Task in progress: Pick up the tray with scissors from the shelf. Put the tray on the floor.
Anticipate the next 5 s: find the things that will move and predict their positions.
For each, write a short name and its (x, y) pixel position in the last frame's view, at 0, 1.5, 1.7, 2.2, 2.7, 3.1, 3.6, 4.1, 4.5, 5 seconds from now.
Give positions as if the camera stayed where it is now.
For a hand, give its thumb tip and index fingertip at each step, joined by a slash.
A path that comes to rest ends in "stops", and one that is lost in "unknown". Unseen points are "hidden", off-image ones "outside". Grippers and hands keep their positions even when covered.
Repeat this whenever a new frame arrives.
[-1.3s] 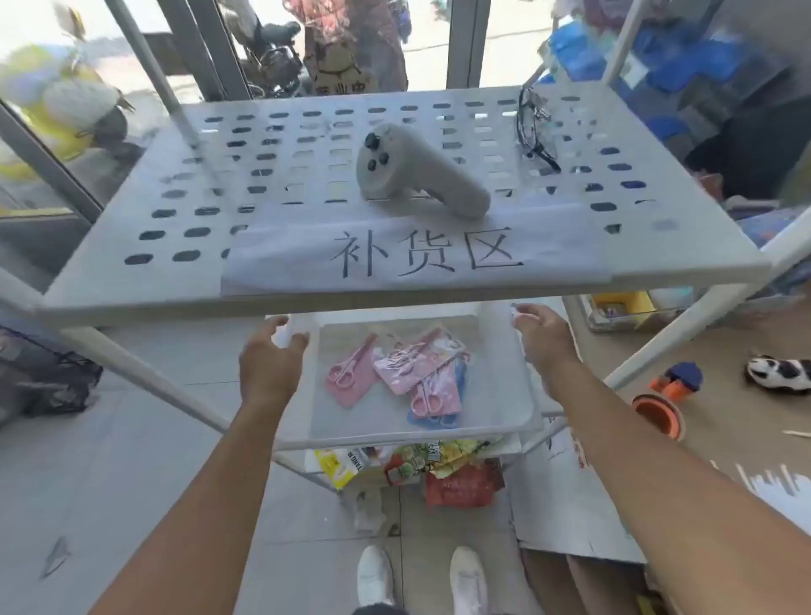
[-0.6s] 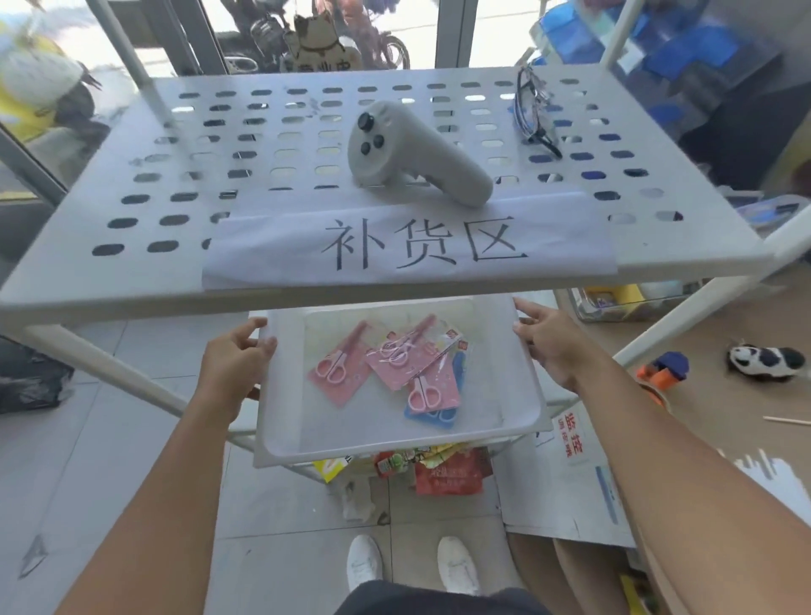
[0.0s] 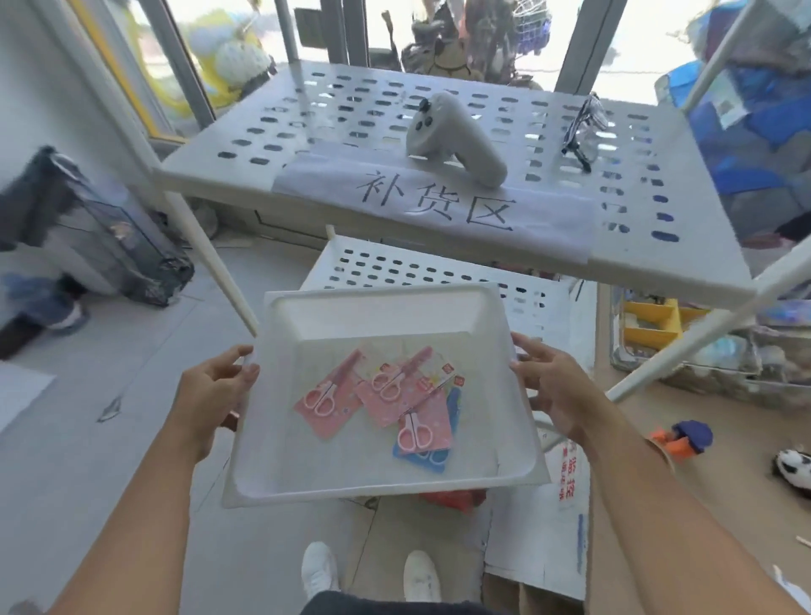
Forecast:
white plastic tray: (387, 396) outside outside hidden hidden hidden hidden hidden hidden hidden
pink packaged scissors: (332, 396) outside outside hidden hidden hidden hidden hidden hidden hidden
pink packaged scissors: (403, 384) outside outside hidden hidden hidden hidden hidden hidden outside
pink packaged scissors: (427, 421) outside outside outside hidden hidden hidden hidden hidden hidden
blue packaged scissors: (437, 441) outside outside outside hidden hidden hidden hidden hidden outside
right hand: (512, 368)/(498, 335) outside outside outside unknown

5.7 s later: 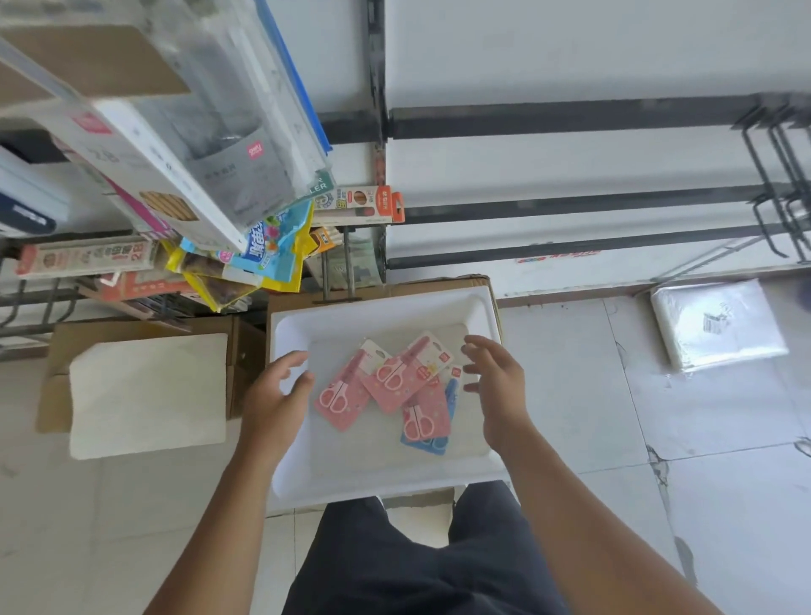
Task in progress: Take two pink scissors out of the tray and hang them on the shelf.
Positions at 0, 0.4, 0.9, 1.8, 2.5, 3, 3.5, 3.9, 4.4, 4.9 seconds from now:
pink packaged scissors: (350, 387) (358, 378) (358, 381) (347, 372) (370, 224) hidden hidden hidden hidden hidden
pink packaged scissors: (405, 372) (405, 372) (404, 371) (420, 359) (656, 159) hidden hidden hidden hidden hidden
left hand: (307, 372)/(308, 352) (352, 377)/(338, 361) (355, 393)/(346, 386) (352, 377)/(348, 358) (365, 234)/(369, 189) unknown
right hand: (471, 351)/(461, 342) (427, 371)/(421, 366) (420, 358)/(436, 367) (426, 370)/(415, 362) (671, 137)/(657, 127) unknown

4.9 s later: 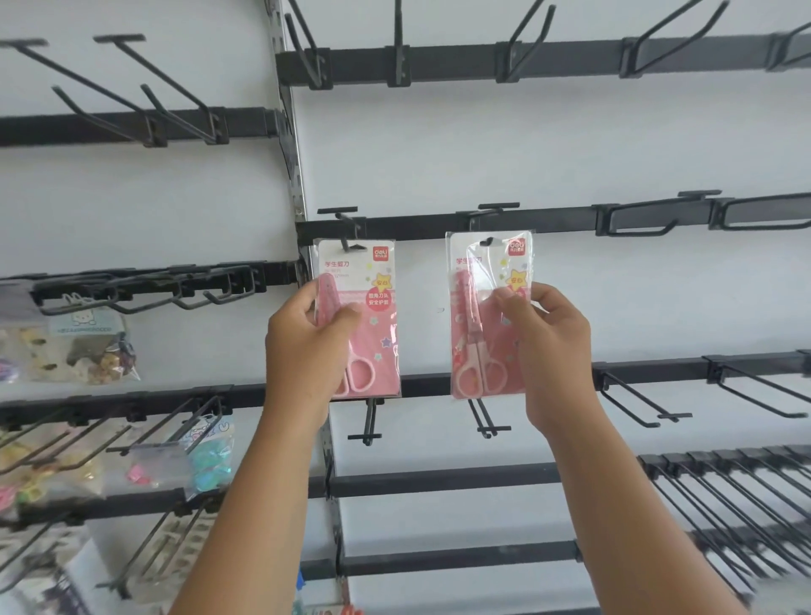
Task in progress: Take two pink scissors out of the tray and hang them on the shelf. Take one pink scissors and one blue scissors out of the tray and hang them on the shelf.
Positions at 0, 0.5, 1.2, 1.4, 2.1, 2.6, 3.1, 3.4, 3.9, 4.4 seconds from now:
left hand: (352, 306)/(356, 284) (353, 309)/(349, 297) (348, 325)/(323, 305) (349, 348)/(324, 321) (315, 508)/(296, 476) outside outside outside outside outside
right hand: (501, 289)/(498, 297) (505, 275)/(500, 285) (504, 297)/(506, 298) (516, 315)/(519, 303) (370, 507)/(389, 465) outside outside outside outside outside

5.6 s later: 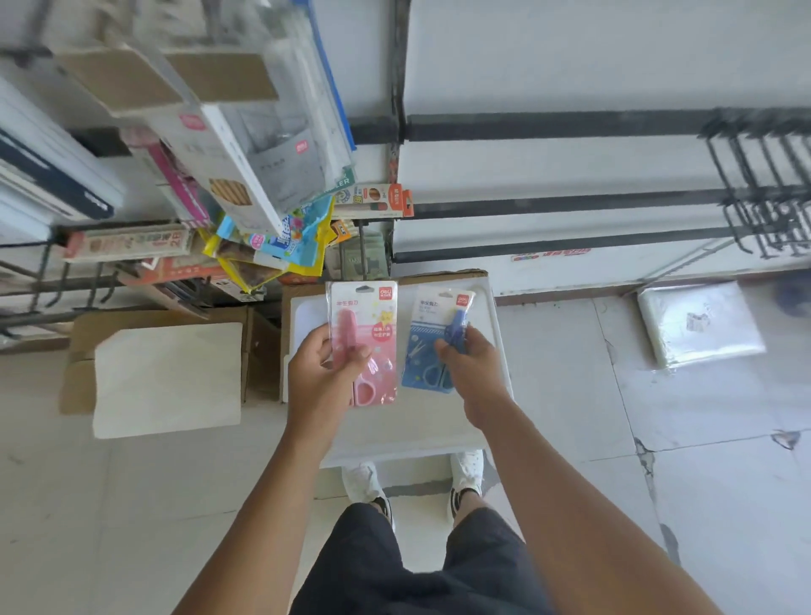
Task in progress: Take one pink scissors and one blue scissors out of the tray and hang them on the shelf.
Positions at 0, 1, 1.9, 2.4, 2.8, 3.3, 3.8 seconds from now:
pink packaged scissors: (364, 344) outside hidden hidden hidden hidden hidden
left hand: (368, 347)/(357, 330) outside unknown
right hand: (439, 343)/(441, 337) outside unknown

